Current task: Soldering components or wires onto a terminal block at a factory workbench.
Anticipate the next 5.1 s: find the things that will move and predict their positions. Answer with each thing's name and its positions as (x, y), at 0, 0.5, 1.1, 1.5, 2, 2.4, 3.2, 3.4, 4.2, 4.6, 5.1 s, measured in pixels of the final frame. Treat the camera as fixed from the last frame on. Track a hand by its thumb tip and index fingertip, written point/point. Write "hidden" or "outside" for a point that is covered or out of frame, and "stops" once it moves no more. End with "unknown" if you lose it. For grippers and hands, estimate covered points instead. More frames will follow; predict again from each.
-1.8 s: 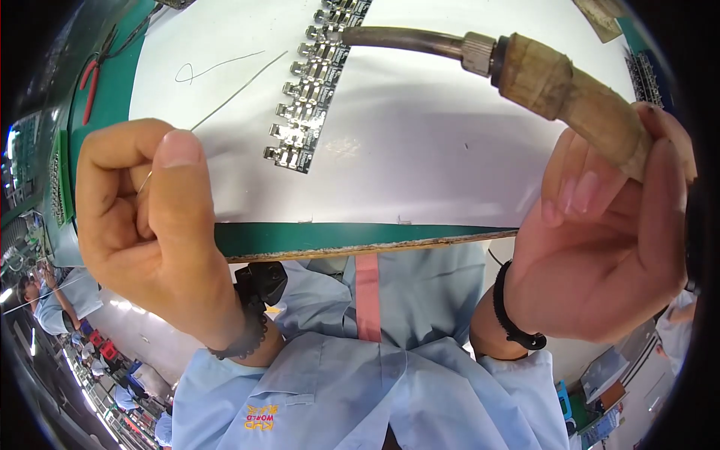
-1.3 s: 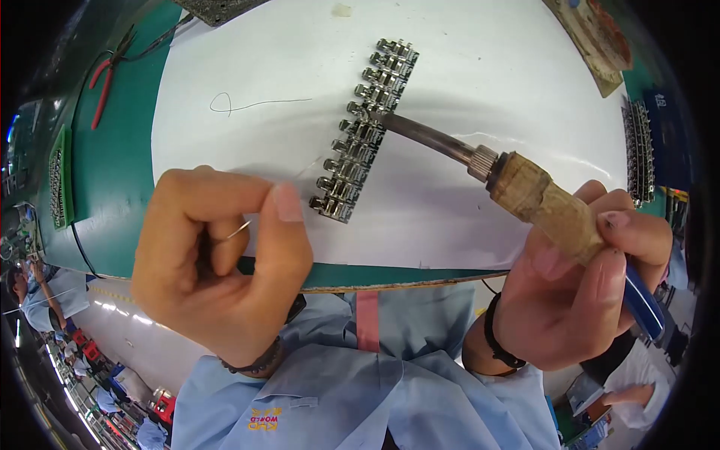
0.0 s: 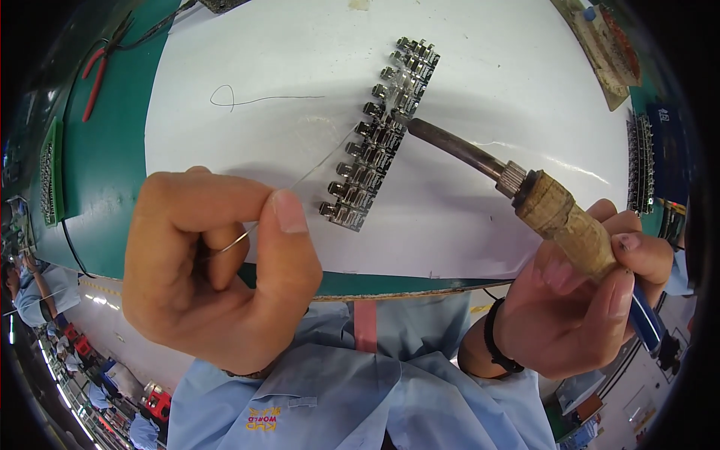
soldering iron with tape-wrapped blue handle: (546, 205) (523, 225) (506, 218) (497, 220) (499, 221) (534, 223) (504, 213) (507, 215) (513, 186) (503, 180) (492, 189)
length of silver solder wire: (254, 226) (270, 226) (276, 223) (284, 216) (269, 218) (256, 219) (276, 213) (278, 209) (257, 201) (262, 195) (250, 200)
left hand: (286, 189)/(256, 214) (291, 192)/(265, 214) (298, 190)/(273, 213) (300, 185)/(279, 208) unknown
right hand: (622, 291)/(620, 229) (601, 328)/(609, 269) (577, 318)/(590, 260) (574, 327)/(588, 267) (559, 340)/(581, 276) (589, 338)/(608, 279) (587, 318)/(600, 264) (581, 315)/(595, 261) (603, 283)/(611, 221) (601, 281)/(606, 223) (593, 289)/(599, 234)

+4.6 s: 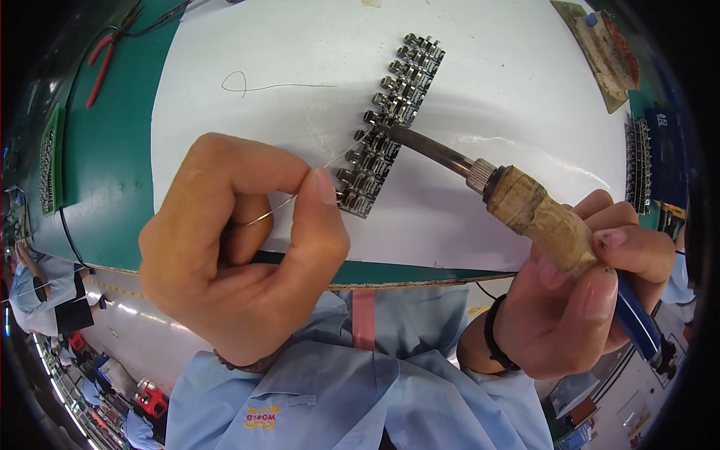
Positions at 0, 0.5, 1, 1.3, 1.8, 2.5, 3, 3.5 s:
soldering iron with tape-wrapped blue handle: (516, 199) (508, 207) (539, 228) (528, 240) (513, 215) (515, 211) (517, 278) (502, 264)
length of silver solder wire: (290, 198) (278, 202) (276, 207) (278, 213) (304, 200) (259, 204) (297, 235) (308, 227)
left hand: (309, 170)/(289, 189) (301, 173)/(281, 190) (304, 178)/(279, 196) (318, 178)/(295, 198) (326, 175)/(310, 190) (286, 143)/(268, 164) (318, 207)/(300, 225) (326, 202)/(306, 227)
right hand: (594, 289)/(600, 241) (587, 296)/(594, 251) (606, 324)/(616, 272) (587, 337)/(598, 294) (588, 302)/(593, 261) (589, 318)/(597, 272) (571, 359)/(588, 320) (556, 353)/(576, 313)

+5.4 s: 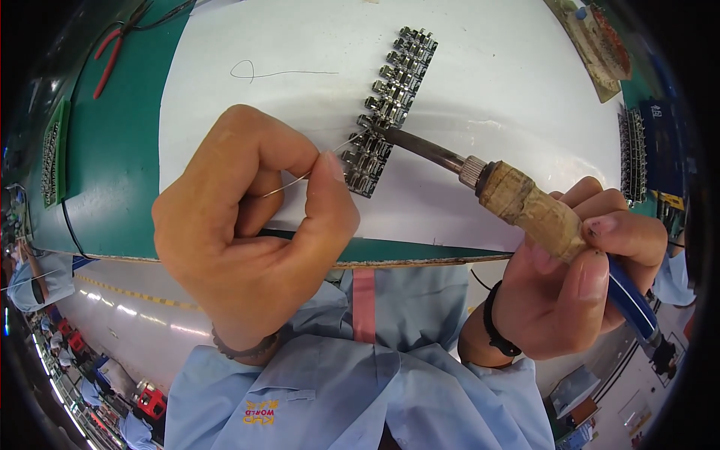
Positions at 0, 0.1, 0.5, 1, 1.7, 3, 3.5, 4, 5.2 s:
soldering iron with tape-wrapped blue handle: (507, 192) (507, 192) (502, 189) (501, 186) (516, 221) (480, 223) (509, 237) (514, 215) (493, 206)
length of silver solder wire: (304, 177) (305, 177) (307, 174) (287, 163) (289, 210) (312, 192) (289, 198) (305, 189) (311, 192)
left hand: (318, 163)/(298, 179) (318, 162)/(298, 178) (322, 157)/(303, 176) (309, 137)/(290, 155) (306, 187)/(293, 197) (324, 173)/(313, 185) (311, 172)/(291, 188) (322, 178)/(311, 187) (327, 173)/(316, 185)
right hand: (592, 267)/(596, 228) (594, 263)/(597, 224) (591, 254)/(596, 217) (589, 251)/(593, 213) (577, 329)/(592, 270) (541, 326)/(565, 258) (572, 319)/(581, 270) (579, 300)/(587, 256) (576, 281)/(583, 237)

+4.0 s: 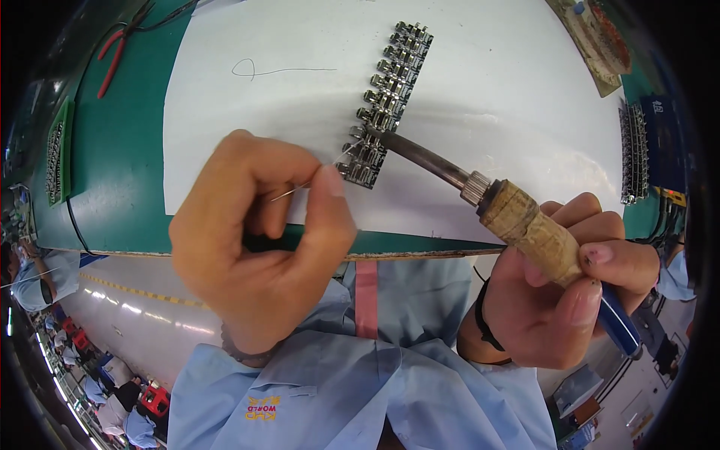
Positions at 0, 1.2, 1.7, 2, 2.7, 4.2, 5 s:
soldering iron with tape-wrapped blue handle: (510, 211) (488, 203) (492, 201) (518, 241) (483, 240) (518, 251) (525, 217)
length of silver solder wire: (302, 187) (308, 190) (312, 160) (255, 202) (281, 206) (304, 104) (237, 111)
left hand: (318, 176)/(308, 184) (324, 171)/(312, 183) (303, 178)/(284, 184) (279, 177)/(261, 182) (302, 178)/(288, 190) (333, 156)/(320, 155) (268, 126)/(255, 124)
right hand: (577, 299)/(586, 254) (573, 280)/(581, 235) (574, 284)/(580, 240) (582, 328)/(596, 284) (542, 339)/(568, 285) (558, 343)/(578, 295) (584, 308)/(597, 263)

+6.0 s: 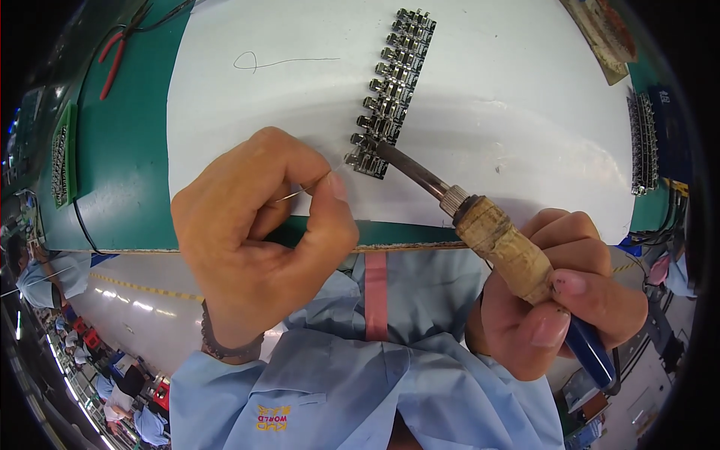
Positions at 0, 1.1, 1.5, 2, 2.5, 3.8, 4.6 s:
soldering iron with tape-wrapped blue handle: (484, 225) (505, 230) (501, 219) (496, 205) (492, 203) (522, 198) (510, 193)
length of silver solder wire: (302, 191) (264, 175) (287, 195) (291, 189) (278, 190) (280, 125) (295, 105)
left hand: (326, 178)/(312, 189) (284, 164)/(270, 166) (307, 188)/(296, 189) (305, 186)/(298, 186) (299, 182)/(290, 183) (285, 126)/(274, 117) (330, 131)/(312, 123)
right hand: (531, 342)/(569, 279) (564, 325)/(589, 280) (569, 300)/(589, 263) (584, 278)/(595, 240) (582, 271)/(590, 232) (605, 264)/(614, 227) (611, 261)/(600, 199)

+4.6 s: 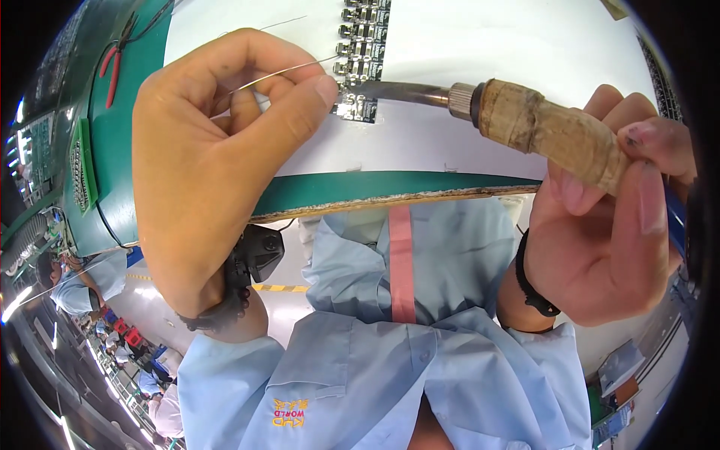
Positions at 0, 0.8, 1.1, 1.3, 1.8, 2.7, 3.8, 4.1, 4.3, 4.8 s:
soldering iron with tape-wrapped blue handle: (515, 115) (507, 104) (525, 114) (539, 120) (547, 122) (425, 13) outside outside outside outside
length of silver solder wire: (279, 72) (282, 64) (284, 68) (285, 66) (253, 84) hidden hidden hidden hidden hidden
left hand: (319, 91)/(300, 87) (347, 88)/(322, 94) (349, 93)/(321, 98) (350, 91)/(323, 94) (261, 80)/(263, 99) (401, 146)/(382, 185) (259, 146)/(276, 163) (250, 150)/(261, 163) (242, 150)/(244, 168) (150, 170)/(169, 185)
right hand: (653, 194)/(624, 107) (646, 195)/(617, 113) (637, 197)/(614, 123) (639, 211)/(620, 129) (664, 209)/(651, 115) (430, 182)/(476, 155) (403, 193)/(458, 138) (396, 193)/(439, 159) (413, 177)/(445, 157) (484, 182)/(512, 152)

